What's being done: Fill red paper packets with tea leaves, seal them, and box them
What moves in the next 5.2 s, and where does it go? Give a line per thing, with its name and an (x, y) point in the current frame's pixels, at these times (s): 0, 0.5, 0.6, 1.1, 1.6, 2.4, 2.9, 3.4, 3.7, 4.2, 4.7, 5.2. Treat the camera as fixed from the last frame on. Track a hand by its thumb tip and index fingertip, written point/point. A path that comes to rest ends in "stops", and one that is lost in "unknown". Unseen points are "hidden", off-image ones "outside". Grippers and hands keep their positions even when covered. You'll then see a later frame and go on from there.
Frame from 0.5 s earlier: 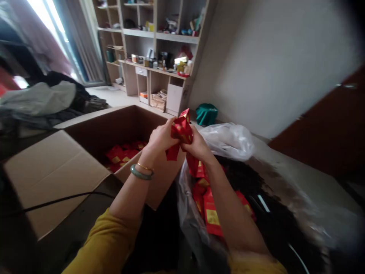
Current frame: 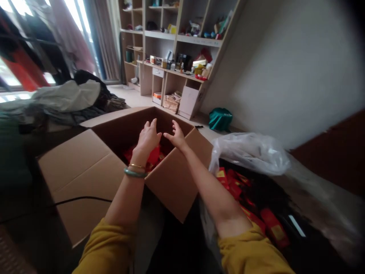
bunch of filled red tea packets: (246, 212) (248, 231) (249, 233) (245, 230) (247, 231) (249, 234) (264, 236) (266, 230) (255, 198) (150, 150) (150, 160) hidden
left hand: (160, 133)/(155, 119) (250, 230)/(247, 200) (254, 235)/(240, 200) (250, 236)/(236, 195) unknown
right hand: (162, 133)/(170, 119) (269, 214)/(272, 208) (265, 227)/(268, 218) (247, 225)/(249, 216) (260, 236)/(256, 227) (245, 256)/(266, 231) (273, 250)/(287, 234) (273, 249)/(286, 229) (260, 215)/(273, 195) (161, 146)/(173, 131) (258, 194)/(262, 186) (240, 178)/(239, 171)

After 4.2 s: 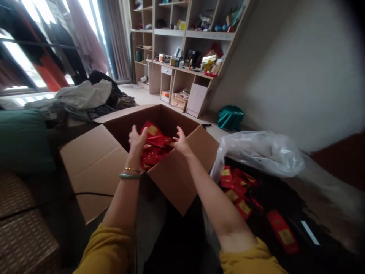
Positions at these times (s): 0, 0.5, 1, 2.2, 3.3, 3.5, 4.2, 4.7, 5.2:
bunch of filled red tea packets: (155, 145) (154, 154) hidden hidden hidden hidden hidden hidden hidden
handful of red tea packets with gold labels: (233, 180) (233, 180) (234, 181) (239, 189) (238, 187) (237, 189) (247, 184) (248, 191) (232, 184)
handful of red tea packets: hidden hidden hidden (282, 242) (302, 264) outside (261, 240) (258, 240) (296, 236)
left hand: (148, 128)/(139, 124) (235, 192)/(236, 175) (245, 187)/(244, 169) (249, 190)/(248, 180) (243, 204)/(243, 194) (243, 205)/(236, 196) (251, 186)/(244, 183) (253, 192)/(246, 191) (238, 183)/(233, 184)
right hand: (165, 141)/(177, 127) (265, 194)/(270, 186) (247, 177)/(247, 169) (266, 211)/(266, 219) (298, 265)/(299, 261) (326, 264)/(322, 261) (252, 225)/(253, 221) (250, 230)/(247, 224) (303, 231)/(295, 226)

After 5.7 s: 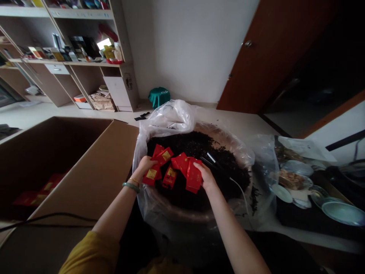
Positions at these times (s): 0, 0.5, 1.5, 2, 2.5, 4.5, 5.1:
handful of red tea packets with gold labels: (157, 164) (158, 159) (190, 175) (188, 180) (190, 180) (30, 195) hidden
handful of red tea packets: (189, 172) (177, 174) (198, 178) (209, 180) hidden (37, 176) hidden
red tea packet with gold label: hidden hidden hidden hidden hidden (174, 183) (182, 181)
pair of red tea packets: hidden hidden hidden hidden hidden (161, 179) (171, 177)
left hand: (157, 163)/(155, 165) (157, 159)/(156, 161) (189, 171)/(188, 170) (187, 177)/(186, 180) (186, 178)/(185, 181) (4, 179)/outside (175, 162)/(175, 161)
right hand: (192, 163)/(192, 162) (183, 164)/(183, 163) unknown

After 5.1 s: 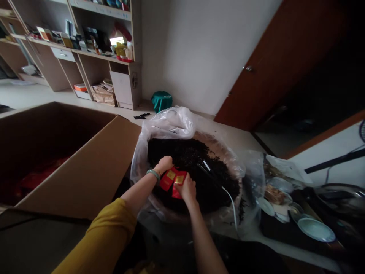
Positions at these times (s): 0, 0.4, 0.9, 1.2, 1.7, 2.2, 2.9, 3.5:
red tea packet with gold label: (179, 184) (185, 181) (188, 181) (191, 178) (189, 175) (199, 189) (172, 204) outside
pair of red tea packets: (168, 179) (167, 181) (167, 180) (168, 181) (166, 180) (175, 176) (175, 195) outside
left hand: (173, 165)/(173, 164) (174, 167)/(174, 168) (172, 173)/(172, 168) (170, 180)/(168, 167) (167, 172)/(165, 171) (183, 170)/(182, 171) (176, 182)/(174, 180) (64, 150)/(52, 141)
right hand: (176, 184)/(184, 175) (183, 175)/(181, 174) (189, 177)/(189, 173) (194, 173)/(192, 171) (191, 167)/(189, 168) (201, 178)/(200, 177) (185, 177)/(177, 177) (177, 190)/(171, 188)

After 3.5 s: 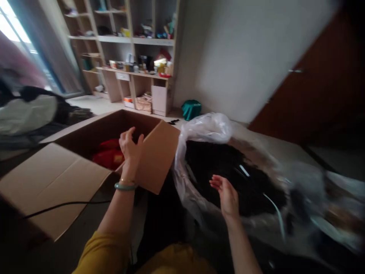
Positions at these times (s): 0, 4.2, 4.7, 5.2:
stack of empty red paper packets: hidden hidden outside (264, 233)
black toothed hair clip: hidden hidden outside (282, 228)
left hand: (143, 137)/(137, 130) (225, 194)/(233, 196) (234, 199)/(240, 195) (266, 231)/(257, 209)

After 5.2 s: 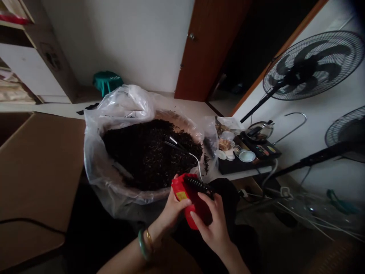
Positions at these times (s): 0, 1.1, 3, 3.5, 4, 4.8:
black handheld heat sealer with white cord: (177, 146) (177, 146) (177, 146) (177, 146) (178, 146) (167, 171)
stack of empty red paper packets: (190, 200) (144, 174) (129, 171) stops
black toothed hair clip: (200, 186) (227, 165) hidden hidden hidden (231, 163)
left hand: (190, 200)/(185, 178) (137, 169)/(143, 164) (118, 165)/(121, 161) (121, 165)/(125, 162) unknown
right hand: (194, 212)/(194, 195) (227, 167)/(227, 161) (240, 181)/(238, 182) (210, 156)/(214, 154) (190, 150)/(191, 143) (176, 178)/(173, 172)

